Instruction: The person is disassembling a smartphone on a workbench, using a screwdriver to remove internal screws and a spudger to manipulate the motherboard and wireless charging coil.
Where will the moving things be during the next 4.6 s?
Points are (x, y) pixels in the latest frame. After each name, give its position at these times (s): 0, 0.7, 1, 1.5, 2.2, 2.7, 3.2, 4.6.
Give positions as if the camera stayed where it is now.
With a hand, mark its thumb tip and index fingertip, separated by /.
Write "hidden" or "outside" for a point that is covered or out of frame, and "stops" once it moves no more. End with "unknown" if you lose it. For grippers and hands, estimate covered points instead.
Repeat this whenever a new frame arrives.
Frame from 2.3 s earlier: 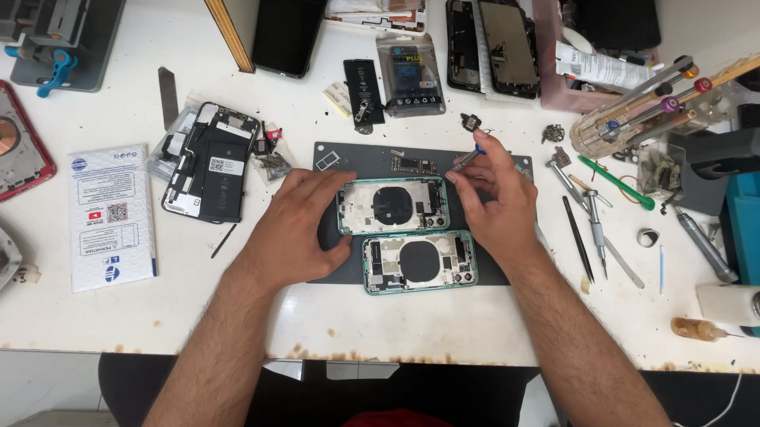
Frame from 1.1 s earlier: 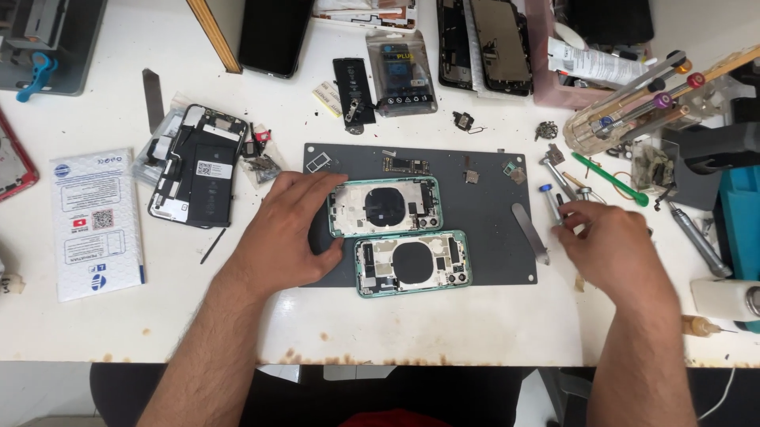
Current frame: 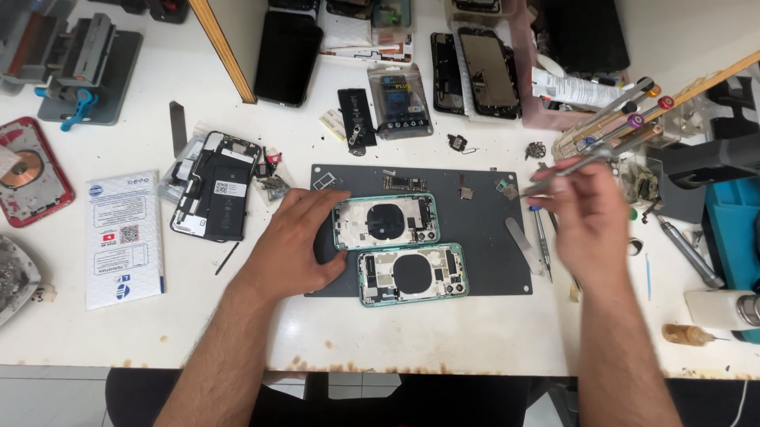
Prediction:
silver precision screwdriver: (568, 171) (464, 170) (462, 171) (460, 173) (451, 174) (455, 170) (457, 169) (600, 195)
left hand: (343, 255)/(349, 196) (343, 256)/(348, 195) (342, 255)/(348, 194) (343, 255)/(347, 193) (343, 256)/(347, 193) (342, 256)/(345, 195) (344, 255)/(347, 194) (348, 239)/(353, 191)
right hand: (559, 183)/(555, 167) (447, 190)/(488, 140) (447, 191)/(483, 144) (447, 192)/(481, 145) (447, 189)/(465, 144) (452, 187)/(473, 144) (446, 187)/(474, 141) (599, 202)/(612, 197)

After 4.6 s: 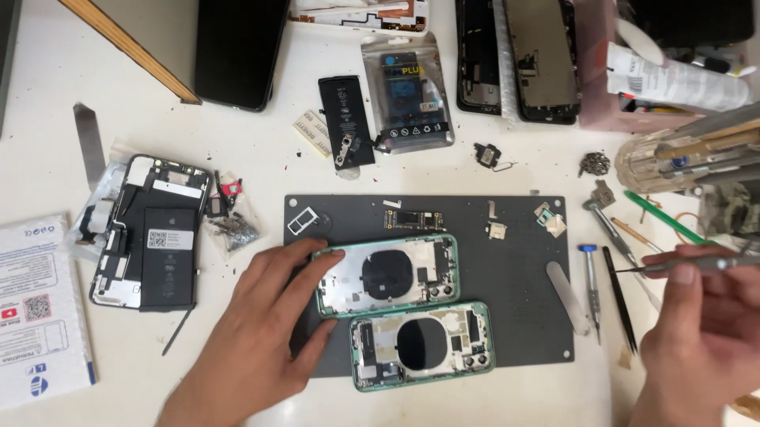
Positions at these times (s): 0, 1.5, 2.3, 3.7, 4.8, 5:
blue-capped precision screwdriver: (591, 288) (526, 217) (487, 229) (481, 231) (482, 224) (545, 216)
silver precision screwdriver: (701, 264) (641, 273) stops
left hand: (335, 319)/(340, 255) (330, 328)/(337, 260) (328, 333)/(335, 260) (329, 333)/(332, 257) (328, 326)/(336, 251) (334, 324)/(333, 251)
right hand: (689, 264)/(713, 262) (538, 221)/(528, 202) (473, 244)/(512, 192) (473, 243)/(497, 196) (480, 241)/(505, 194) (521, 228)/(594, 187)

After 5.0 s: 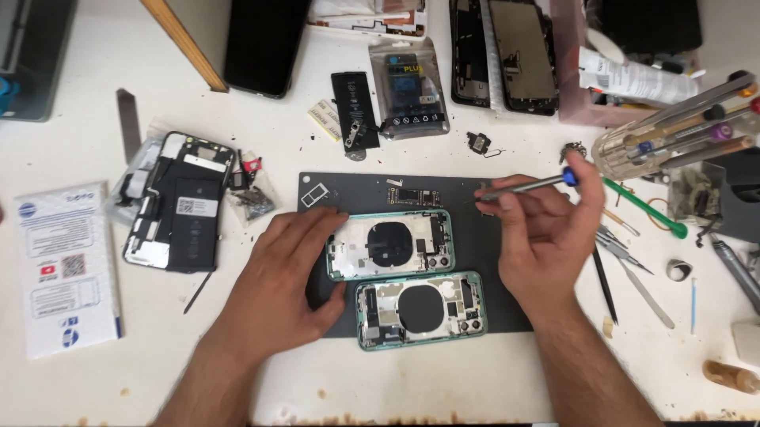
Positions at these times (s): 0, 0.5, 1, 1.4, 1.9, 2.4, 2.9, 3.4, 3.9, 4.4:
blue-capped precision screwdriver: (526, 186) (530, 195) (514, 192) (507, 200) (556, 317) (617, 426) outside (528, 413) (537, 192) (486, 197)
left hand: (343, 285)/(344, 217) (350, 279)/(351, 225) (349, 273)/(349, 221) (362, 257)/(356, 241) (478, 400)/(482, 385) outside outside (430, 343)/(438, 330) (335, 282)/(350, 214) (344, 290)/(349, 215)
right hand: (507, 197)/(565, 157) (503, 212)/(576, 170) (490, 209)/(553, 161) (495, 220)/(541, 156) (538, 352)/(618, 253) outside/(715, 366) outside/(715, 394) (484, 397)/outside (504, 211)/(586, 159) (468, 213)/(507, 169)

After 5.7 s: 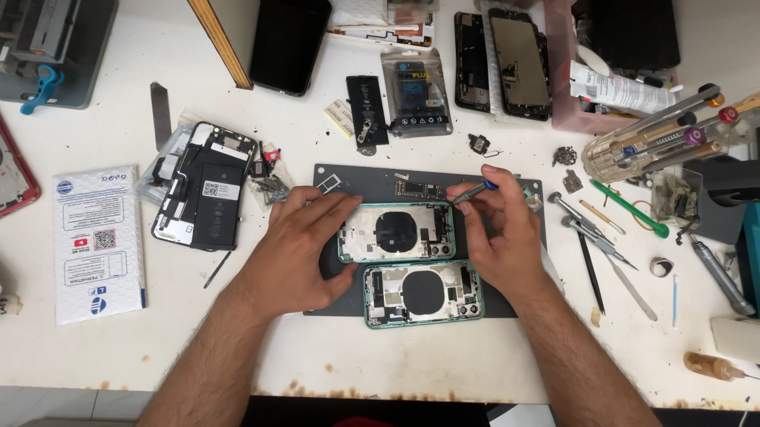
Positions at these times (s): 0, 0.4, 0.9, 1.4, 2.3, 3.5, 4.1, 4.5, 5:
blue-capped precision screwdriver: (471, 192) (476, 191) (475, 191) (474, 192) (477, 190) (526, 255) (521, 256) stops
right hand: (466, 207)/(483, 169) (470, 207)/(490, 167) (474, 205)/(493, 162) (468, 208)/(489, 166) (468, 209)/(496, 163) (499, 269)/(559, 236) (498, 268)/(550, 237) stops

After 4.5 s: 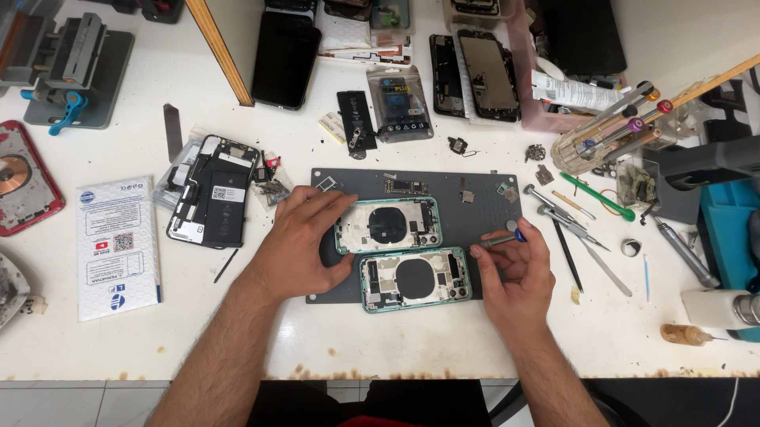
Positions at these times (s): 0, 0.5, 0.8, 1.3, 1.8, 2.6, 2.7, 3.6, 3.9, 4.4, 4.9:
blue-capped precision screwdriver: (499, 240) (499, 241) (497, 242) (496, 243) (552, 228) (536, 218) (536, 218) (534, 217) (535, 218) (520, 235) (493, 241)
right hand: (481, 253)/(522, 221) (483, 254)/(523, 222) (482, 255)/(520, 223) (481, 255)/(519, 223) (531, 242)/(598, 209) (517, 230)/(573, 196) (516, 231)/(569, 197) (515, 231)/(569, 197) (516, 230)/(569, 196) (501, 248)/(560, 212) (484, 255)/(519, 223)

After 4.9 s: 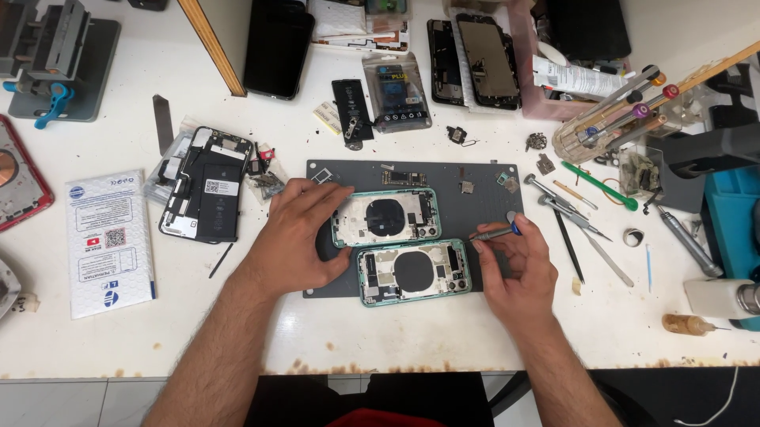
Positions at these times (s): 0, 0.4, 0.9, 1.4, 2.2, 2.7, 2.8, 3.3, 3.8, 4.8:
blue-capped precision screwdriver: (493, 232) (492, 232) (489, 234) (485, 236) (488, 238) (537, 204) (529, 188) (462, 200) (461, 199) (475, 196)
left hand: (346, 253)/(351, 192) (346, 253)/(351, 192) (345, 252)/(350, 192) (346, 253)/(351, 193) (345, 254)/(350, 193) (345, 256)/(350, 194) (345, 255)/(352, 194) (347, 251)/(353, 191) (347, 249)/(349, 180) (373, 255)/(359, 196)
right hand: (484, 246)/(520, 214) (484, 247)/(516, 212) (480, 247)/(508, 215) (478, 244)/(494, 217) (480, 245)/(500, 221) (521, 219)/(580, 173) (521, 207)/(526, 175) (451, 207)/(445, 199) (444, 205)/(440, 196) (453, 185)/(450, 186)

